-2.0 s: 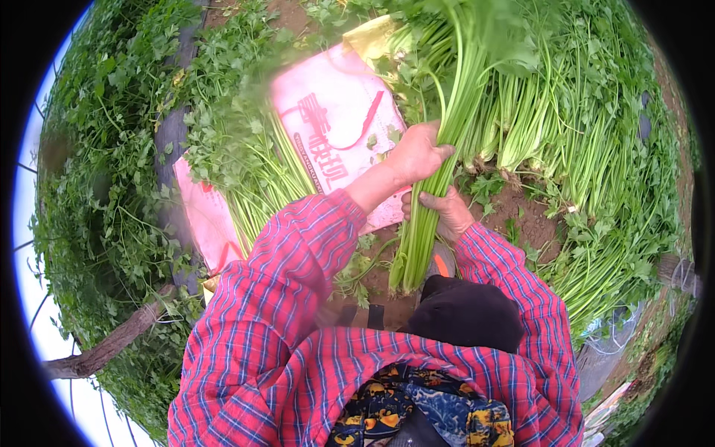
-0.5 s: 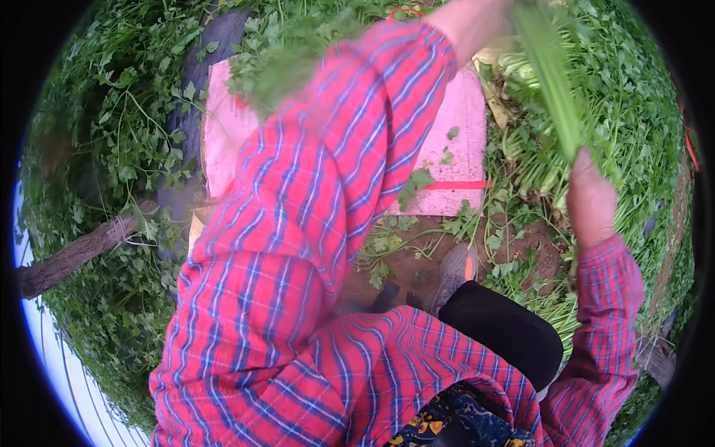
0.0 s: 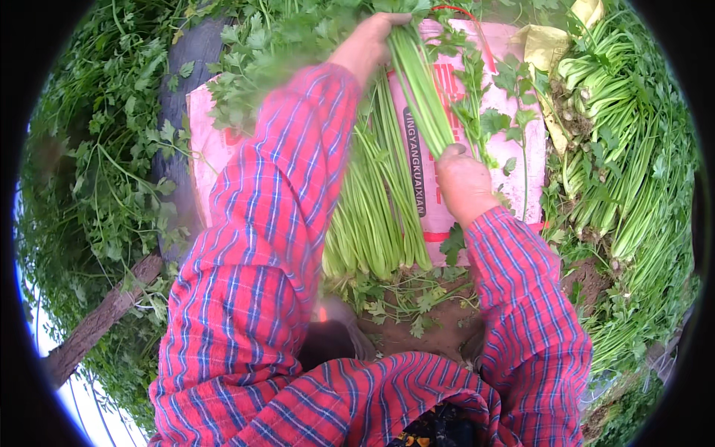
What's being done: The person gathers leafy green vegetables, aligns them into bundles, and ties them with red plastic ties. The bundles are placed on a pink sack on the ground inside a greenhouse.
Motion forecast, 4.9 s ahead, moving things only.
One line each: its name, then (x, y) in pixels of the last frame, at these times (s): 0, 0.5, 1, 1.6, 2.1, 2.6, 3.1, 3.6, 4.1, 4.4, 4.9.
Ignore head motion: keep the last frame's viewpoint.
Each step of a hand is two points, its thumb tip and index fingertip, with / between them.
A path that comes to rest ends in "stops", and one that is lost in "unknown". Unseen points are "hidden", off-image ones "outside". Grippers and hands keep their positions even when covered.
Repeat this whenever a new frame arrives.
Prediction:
bunch of celery: (416, 78) (421, 94) (423, 113) (440, 190) (426, 186) (432, 178) (412, 109) stops
red plastic tie: (474, 22) (474, 22) (474, 22) (474, 22) (474, 22) (474, 22) (474, 22) (474, 22) (474, 22) (452, 8) (453, 14)
left hand: (410, 9)/(421, 17) (422, 147)/(426, 129) (440, 156)/(446, 133) (420, 176)/(422, 159) (426, 171)/(443, 152) (426, 166)/(442, 144) (375, 106)/(382, 90) (423, 242)/(446, 216) (436, 184)/(447, 145) stops
right hand: (458, 165)/(465, 150) (441, 164)/(449, 151) (432, 175)/(444, 160) (443, 197)/(460, 190) (417, 204)/(433, 200) (420, 225)/(450, 193) (412, 225)/(424, 192) (416, 225)/(426, 196) (468, 168)/(472, 149) (479, 53)/(485, 46) (505, 51)/(509, 50)

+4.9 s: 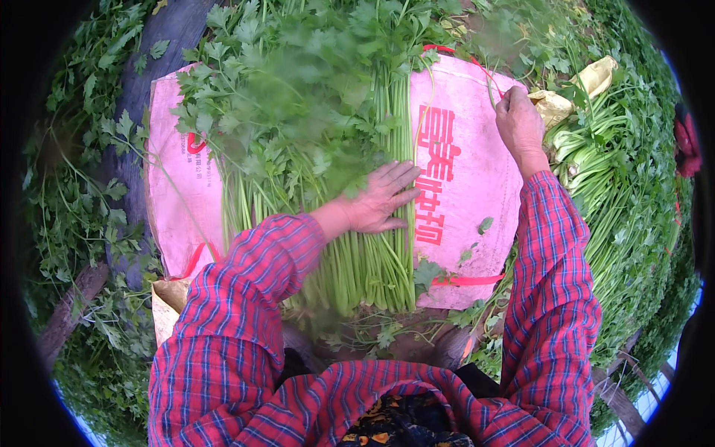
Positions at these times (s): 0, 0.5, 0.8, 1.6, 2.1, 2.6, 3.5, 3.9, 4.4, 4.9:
bunch of celery: hidden hidden hidden hidden hidden hidden (515, 371) (531, 366) (514, 372) (518, 374)
red plastic tie: (474, 61) (507, 144) (560, 182) stops
right hand: (506, 105)/(509, 104) (586, 193)/(586, 185) (556, 130)/(557, 111) (442, 296)/(436, 283) (424, 309)/(427, 291) (399, 360)/(390, 341) (477, 395)/(476, 392) (510, 389)/(508, 382) (490, 396)/(484, 393) (494, 399)/(487, 395)

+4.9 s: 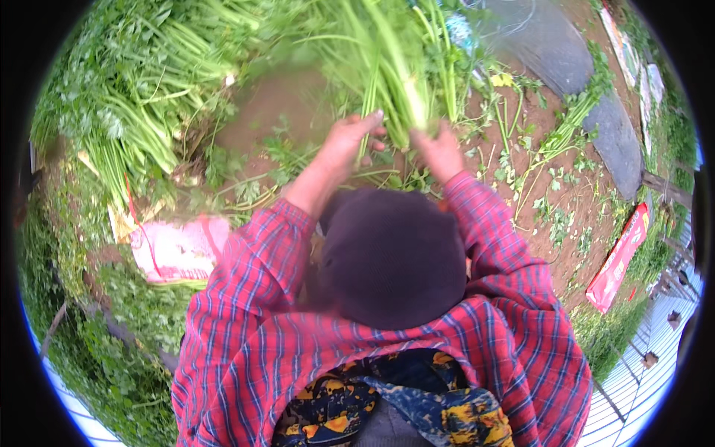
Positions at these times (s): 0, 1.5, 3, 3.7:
bunch of celery: (385, 73) (318, 48) (301, 59) (296, 40)
left hand: (378, 113)/(381, 121) (353, 95)/(351, 82) (323, 97)/(324, 89) (306, 87)/(313, 69)
right hand: (409, 130)/(426, 122) (450, 120)/(455, 116) (430, 126)/(432, 118) (363, 166)/(364, 163)

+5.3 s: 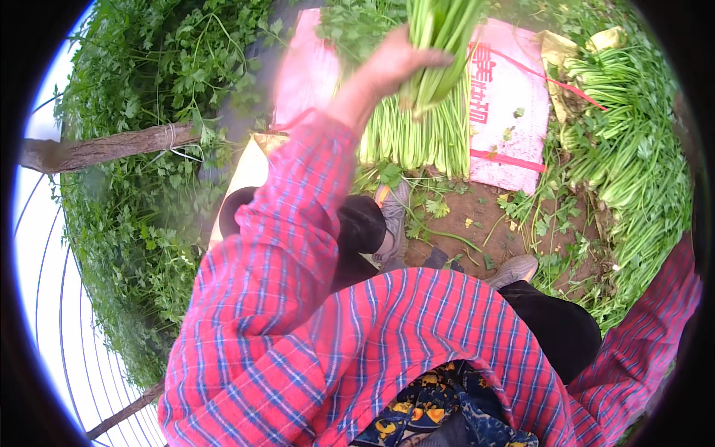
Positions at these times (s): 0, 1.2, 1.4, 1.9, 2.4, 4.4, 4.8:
bunch of celery: hidden (560, 323) (566, 326) (590, 321) (599, 301) (608, 290) (586, 315)
left hand: (454, 64)/(451, 39) (438, 87)/(423, 74) (551, 160)/(549, 143) (568, 348)/(567, 336) (578, 321)/(575, 317) (589, 314)/(587, 307) (565, 329)/(559, 326)

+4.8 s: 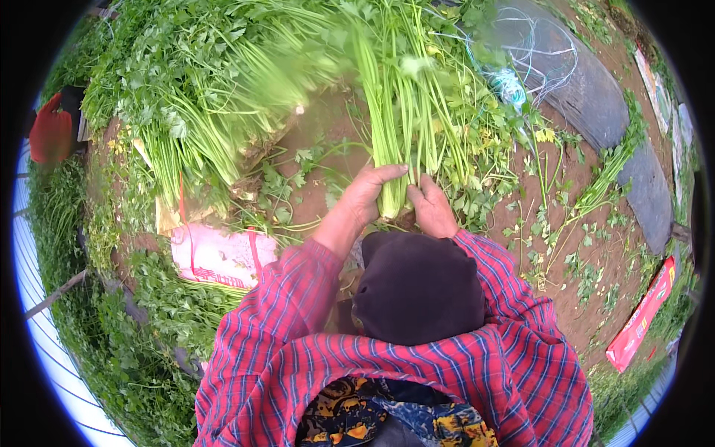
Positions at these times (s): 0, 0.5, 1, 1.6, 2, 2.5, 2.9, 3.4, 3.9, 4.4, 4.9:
bunch of celery: (389, 112) (344, 95) (340, 87) (349, 112) (378, 109) (382, 113) (374, 111) (358, 94) (379, 91) (343, 25) (233, 123)
left hand: (401, 165)/(408, 162) (356, 151)/(373, 126) (362, 150)/(365, 140) (366, 163)/(368, 159) (404, 160)/(402, 159) (397, 165)/(399, 157) (379, 155)/(392, 147) (369, 150)/(376, 144) (407, 151)/(403, 143) (350, 92)/(360, 90) (194, 354)/(163, 257)
right hand: (412, 181)/(409, 173) (458, 167)/(471, 164) (495, 159)/(500, 152) (482, 168)/(491, 169) (431, 192)/(441, 180) (480, 195)/(478, 190) (454, 174)/(463, 168) (444, 153)/(450, 147) (393, 192)/(401, 169) (397, 74)/(344, 82) outside

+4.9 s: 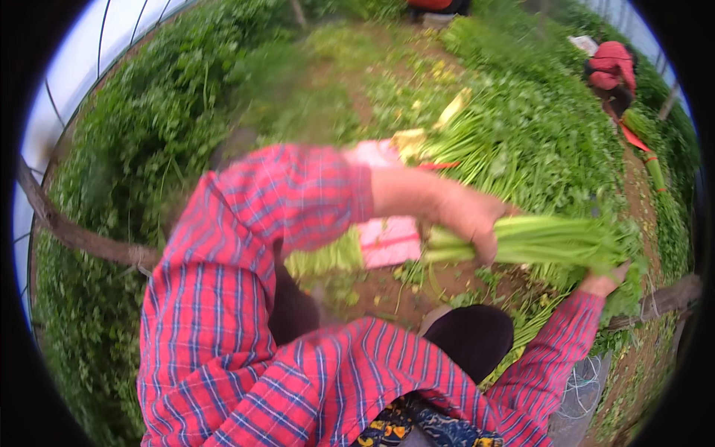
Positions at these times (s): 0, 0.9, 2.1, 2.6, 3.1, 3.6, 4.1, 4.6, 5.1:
bunch of celery: (536, 240) (303, 221) (302, 212) stops
red plastic tie: (433, 167) (433, 167) (433, 167) (433, 167) (433, 167) (395, 159) (350, 110) (352, 94) (305, 125)
single celery stalk: hidden hidden (377, 194) (372, 181) (374, 172) (363, 177) (362, 113) (377, 86) (323, 115)
left hand: (490, 266)/(518, 232) (295, 254)/(299, 250) (309, 249)/(275, 232) (311, 253)/(285, 235) (310, 257)/(288, 236) (312, 257)/(291, 237) stops
right hand: (622, 254)/(619, 242) (574, 138)/(574, 137) (431, 216)/(434, 224) (403, 174)/(403, 181) (414, 149)/(413, 155) (390, 162)/(391, 163) (367, 82)/(371, 82) (376, 36)/(383, 38) (316, 78)/(320, 76)

